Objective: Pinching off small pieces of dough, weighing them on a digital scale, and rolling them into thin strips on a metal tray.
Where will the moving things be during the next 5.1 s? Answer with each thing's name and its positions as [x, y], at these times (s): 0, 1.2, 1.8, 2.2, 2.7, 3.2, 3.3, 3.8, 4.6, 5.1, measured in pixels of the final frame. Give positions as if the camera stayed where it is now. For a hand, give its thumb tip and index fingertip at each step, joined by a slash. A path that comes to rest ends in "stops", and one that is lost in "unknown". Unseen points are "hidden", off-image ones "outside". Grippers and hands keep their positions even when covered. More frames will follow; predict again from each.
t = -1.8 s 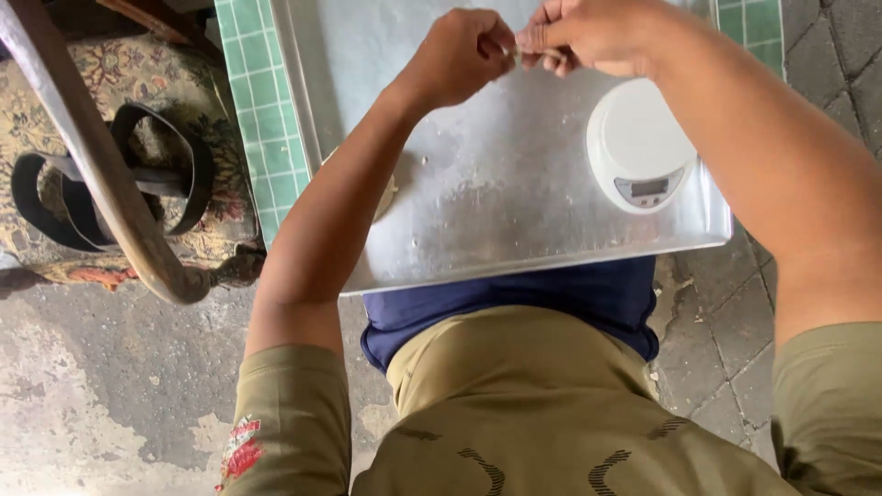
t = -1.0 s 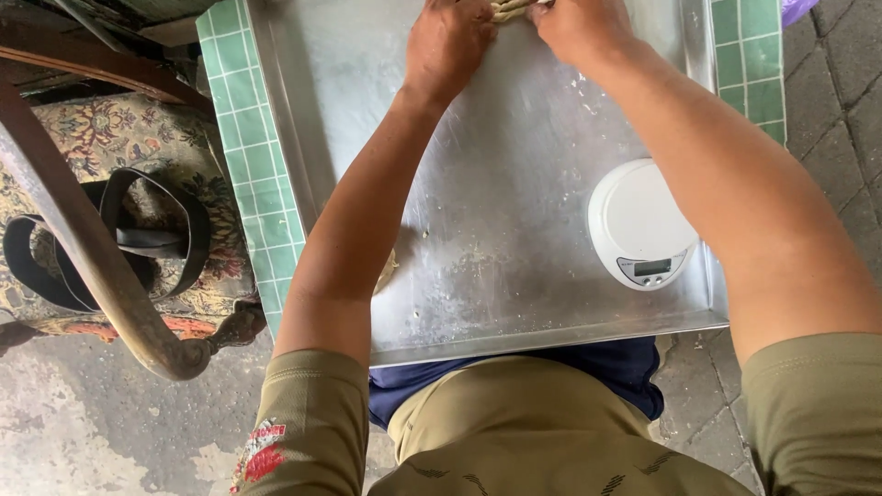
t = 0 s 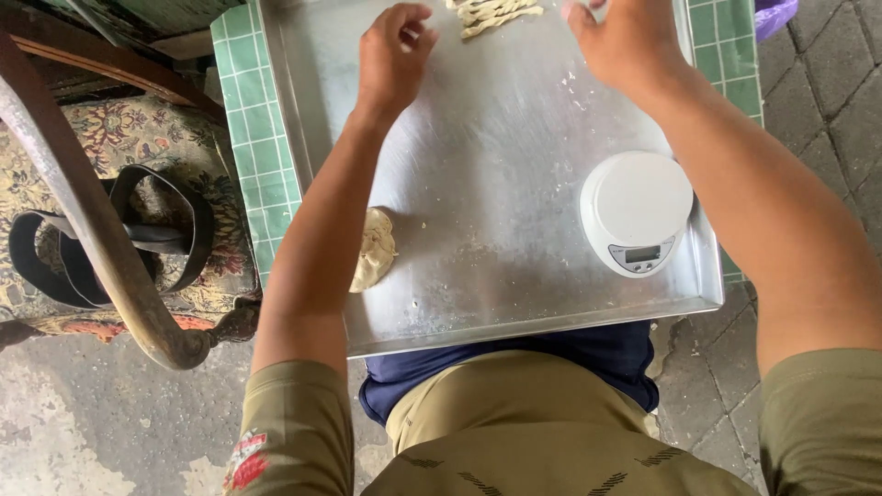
small piece of dough: hidden hidden hidden [378, 244] [468, 282] [489, 309] [490, 307] [497, 298] [478, 319] [481, 326]
left hand: [429, 35]/[429, 17] [387, 248]/[374, 228] [389, 253]/[344, 203] [391, 250]/[343, 193] [375, 262]/[334, 204] [491, 321]/[486, 311] [477, 312]/[472, 303] [460, 291]/[454, 292] [483, 309]/[466, 278] [477, 317]/[425, 257]
right hand: [577, 18]/[570, 7] [464, 360]/[463, 350] [387, 250]/[371, 231] [381, 246]/[376, 239] [479, 272]/[473, 267] [487, 303]/[496, 284] [484, 308]/[490, 285] [499, 296]/[502, 278] [475, 323]/[478, 317] [473, 345]/[467, 316]

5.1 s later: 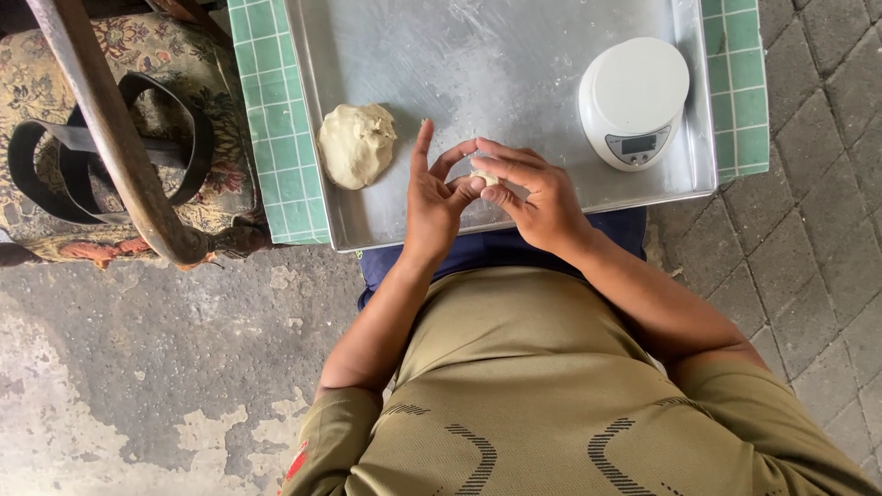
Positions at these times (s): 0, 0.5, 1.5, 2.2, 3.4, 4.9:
small piece of dough: [485, 178] [493, 184] [496, 178] [529, 162] [649, 87] [635, 93]
left hand: [480, 179]/[430, 127] [483, 178]/[488, 180] [497, 187]/[487, 160] [432, 164]/[435, 162] [373, 139]/[371, 128] [373, 146]/[355, 127]
right hand: [477, 187]/[472, 158] [478, 189]/[484, 173] [495, 179]/[495, 162] [536, 167]/[535, 153] [485, 225]/[491, 227] [627, 102]/[639, 94]

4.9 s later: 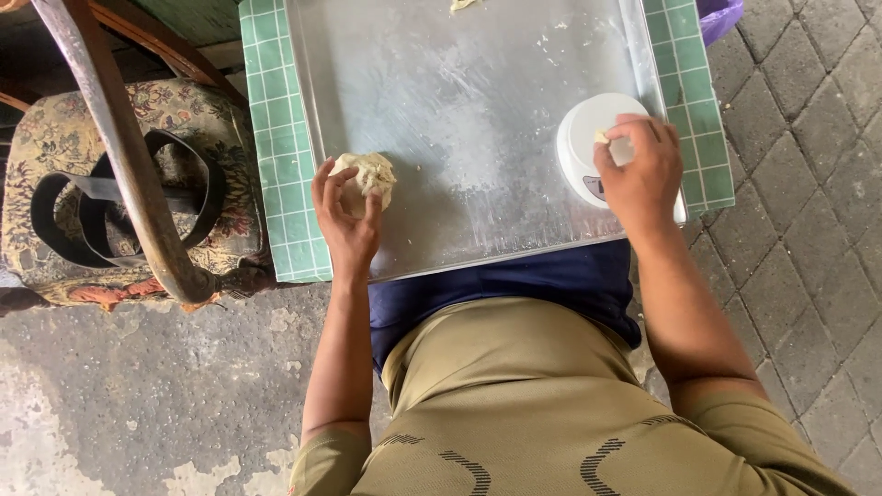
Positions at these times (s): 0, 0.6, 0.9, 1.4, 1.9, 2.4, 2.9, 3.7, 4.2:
small piece of dough: [602, 139] [483, 208] [483, 209] [485, 212] [493, 208] [486, 213] [479, 213] [479, 213] [487, 208]
left hand: [371, 190]/[356, 174] [489, 221]/[482, 202] [483, 213]/[484, 206] [491, 217]/[490, 203] [496, 217]/[489, 202] [495, 219]/[490, 194] [480, 211]/[481, 207] [481, 210]/[477, 211] [483, 209]/[484, 202]
right hand: [598, 147]/[608, 140] [492, 209]/[480, 188] [480, 213]/[476, 207] [487, 205]/[472, 215] [488, 210]/[474, 186] [488, 208]/[479, 213] [475, 212]/[473, 218] [478, 208]/[473, 216] [485, 205]/[473, 209]

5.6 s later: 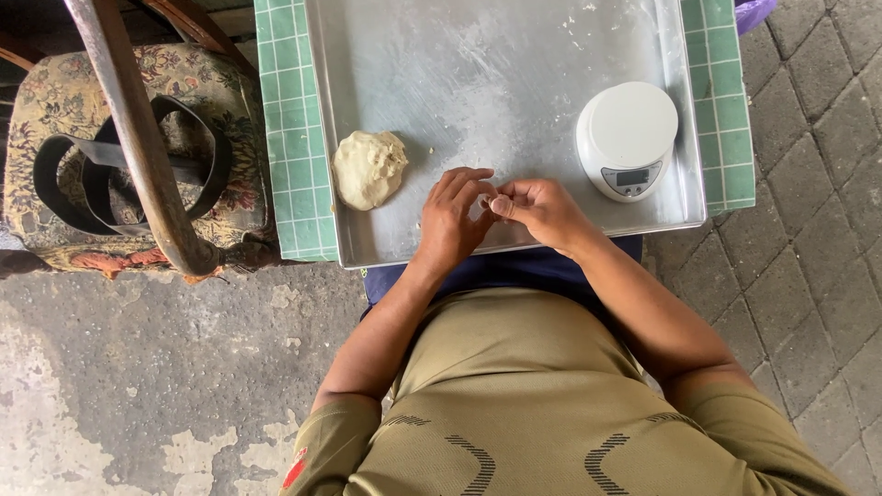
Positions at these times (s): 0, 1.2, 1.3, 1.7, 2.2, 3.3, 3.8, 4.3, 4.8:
left hand: [501, 201]/[493, 194] [403, 138]/[397, 127] [404, 138]/[397, 127] [404, 141]/[399, 128] [413, 132]/[390, 109] [498, 152]/[486, 110] [497, 157]/[484, 116] [500, 182]/[489, 137] [508, 191]/[494, 149]
right hand: [488, 197]/[487, 202] [457, 185]/[470, 123] [453, 177]/[465, 118] [432, 142]/[447, 77] [424, 123]/[438, 59] [500, 137]/[485, 105] [498, 147]/[492, 109] [511, 161]/[503, 123] [505, 182]/[506, 144]

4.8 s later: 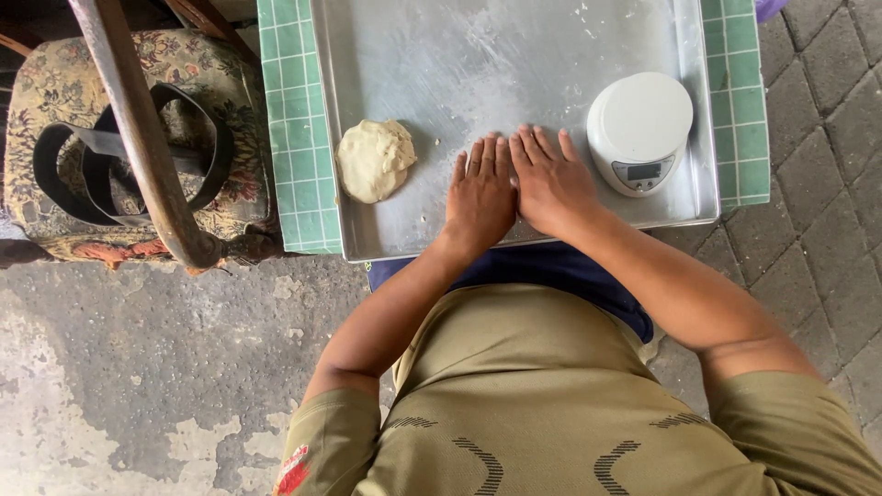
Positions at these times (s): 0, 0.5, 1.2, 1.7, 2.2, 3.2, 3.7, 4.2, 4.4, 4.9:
small piece of dough: hidden hidden [514, 173] [513, 180] [516, 181] [515, 186] [512, 187] [512, 190] [510, 190] [523, 198]
left hand: [515, 187]/[501, 144] [516, 201]/[502, 150] [517, 224]/[495, 176] [518, 222]/[505, 179] [518, 222]/[502, 184] [473, 205]/[468, 198] [502, 207]/[500, 192] [502, 209]/[515, 175] [497, 205]/[510, 176] [514, 185]/[514, 185]
right hand: [512, 179]/[514, 139] [513, 180]/[514, 144] [527, 203]/[529, 169] [516, 211]/[516, 177] [520, 217]/[527, 182] [559, 196]/[558, 190] [530, 202]/[530, 200] [511, 209]/[517, 200] [511, 206]/[516, 197] [527, 215]/[533, 207]

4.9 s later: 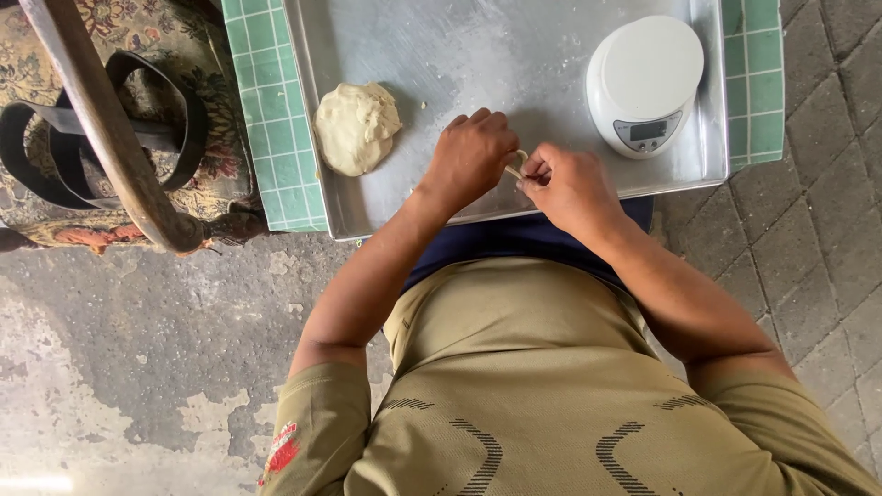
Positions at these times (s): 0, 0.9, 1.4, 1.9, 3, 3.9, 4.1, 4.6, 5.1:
small piece of dough: [518, 164] [508, 170] [503, 171] [501, 177] [508, 183] [507, 176] [508, 178] [501, 188] [501, 174]
left hand: [508, 151]/[508, 150] [488, 163]/[481, 155] [479, 172]/[482, 166] [485, 185]/[484, 177] [482, 198]/[481, 192] [488, 188]/[483, 181] [484, 186]/[482, 190] [483, 197]/[484, 190] [487, 183]/[493, 178]
right hand: [523, 183]/[529, 174] [525, 177]/[522, 170] [525, 173]/[524, 167] [523, 174]/[520, 167] [519, 189]/[525, 176] [526, 168]/[531, 166] [527, 165]/[531, 164] [521, 193]/[517, 177] [513, 175]/[515, 165]

